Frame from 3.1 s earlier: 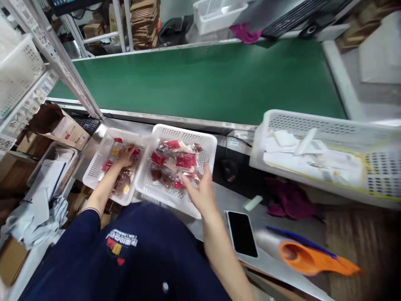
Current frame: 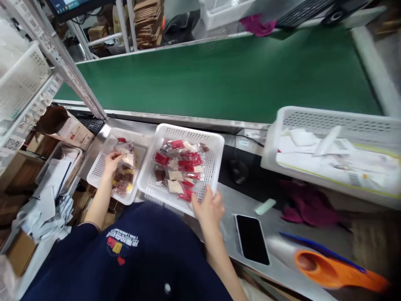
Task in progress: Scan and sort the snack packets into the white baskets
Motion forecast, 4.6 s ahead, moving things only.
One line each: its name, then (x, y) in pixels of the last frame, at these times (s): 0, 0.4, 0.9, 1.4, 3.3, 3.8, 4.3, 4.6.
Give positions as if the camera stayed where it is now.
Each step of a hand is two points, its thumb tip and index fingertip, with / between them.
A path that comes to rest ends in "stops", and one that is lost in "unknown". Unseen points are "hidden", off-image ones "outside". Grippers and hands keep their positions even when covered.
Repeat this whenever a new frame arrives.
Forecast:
beige snack packet: (128, 159) (138, 150) (197, 185) stops
brown snack packet: hidden hidden (128, 172) hidden (119, 175) (138, 179) (164, 185) (164, 185)
left hand: (124, 155)/(122, 155) (131, 152)/(132, 149) (128, 177)/(128, 167) unknown

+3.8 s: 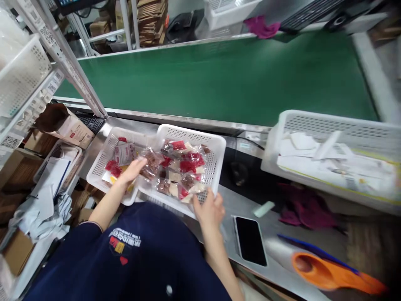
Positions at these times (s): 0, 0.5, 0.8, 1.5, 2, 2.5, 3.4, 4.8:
brown snack packet: (139, 179) (164, 185) (164, 185) (164, 185) (164, 185) hidden hidden hidden
red snack packet: (113, 167) (114, 168) (115, 160) (178, 186) (178, 186) (178, 186) (178, 186) hidden
yellow snack packet: (128, 172) (128, 172) (128, 172) (128, 172) (131, 165) (158, 178) stops
yellow snack packet: (124, 186) (124, 186) (124, 186) (124, 186) (124, 186) (124, 184) (174, 173) (176, 176)

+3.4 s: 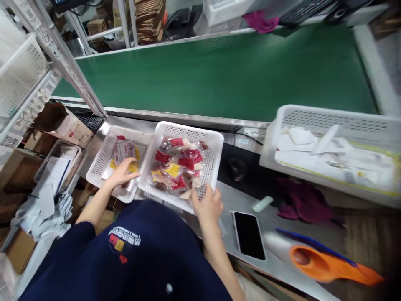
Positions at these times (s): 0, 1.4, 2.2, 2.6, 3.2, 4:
yellow snack packet: hidden (114, 167) (115, 169) (113, 167) (129, 161) hidden

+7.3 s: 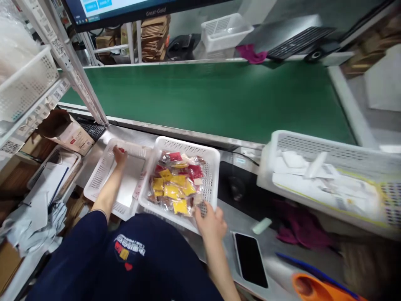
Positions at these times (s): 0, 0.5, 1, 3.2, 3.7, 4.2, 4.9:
red snack packet: (121, 150) (107, 157) hidden (169, 190) hidden hidden hidden
colorful printed leaflet: hidden hidden hidden hidden hidden (137, 180) (163, 201)
white paper sheet: (128, 180) (128, 180) (128, 180) (128, 180) (124, 181) (115, 182) (153, 185)
left hand: (128, 151)/(125, 147) (107, 159)/(110, 158) unknown

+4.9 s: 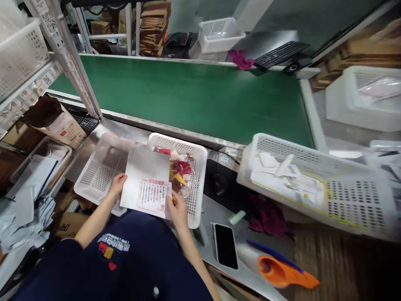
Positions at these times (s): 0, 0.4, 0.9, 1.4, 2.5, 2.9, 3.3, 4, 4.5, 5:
white basket of snacks: (175, 178) (175, 178) (175, 178) (175, 178) (175, 178) (175, 178) (175, 178) (175, 178) (174, 183) (173, 190)
colorful printed leaflet: (154, 195) (151, 193) (148, 194) (177, 186) (195, 167) hidden hidden hidden hidden hidden
white paper sheet: (147, 180) (144, 180) (144, 179) (172, 175) (166, 194) (164, 202) hidden hidden hidden hidden
white paper sheet: hidden hidden (124, 176) (131, 175) (164, 180) (168, 175) (193, 165) hidden hidden hidden
white paper sheet: hidden hidden hidden hidden (126, 176) (126, 186) (161, 181) (169, 173) (173, 180) (170, 179)
left hand: (129, 175)/(127, 177) (128, 175)/(125, 176) (127, 171)/(121, 179) (118, 170)/(115, 173) (120, 165)/(120, 160) (126, 164)/(113, 144) (152, 164)/(151, 149) (168, 177)/(165, 165) (153, 179)/(156, 170) (148, 209)/(158, 205)
right hand: (167, 195)/(166, 188) (164, 194)/(163, 188) (160, 193)/(159, 189) (188, 187)/(193, 180) (181, 175)/(186, 185) (179, 172)/(190, 166) (175, 177)/(180, 166) (170, 179)/(175, 170) (187, 192)/(193, 182) (180, 220)/(181, 207)

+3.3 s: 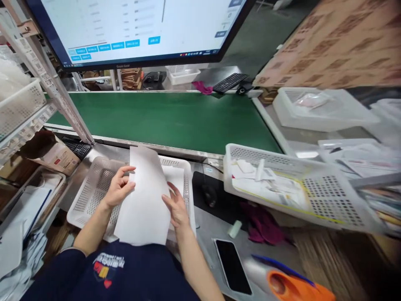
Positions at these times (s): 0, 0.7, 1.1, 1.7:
white basket of snacks: (169, 196) (169, 196) (163, 200) (161, 208)
white paper sheet: (145, 197) (160, 191) (163, 198) (160, 197)
left hand: (136, 182)/(135, 169) (160, 196)/(156, 184) (146, 200)/(148, 189) (144, 233)/(153, 227)
right hand: (161, 194)/(166, 183) (163, 198)/(166, 188) (179, 209)/(183, 198) (176, 241)/(175, 227)

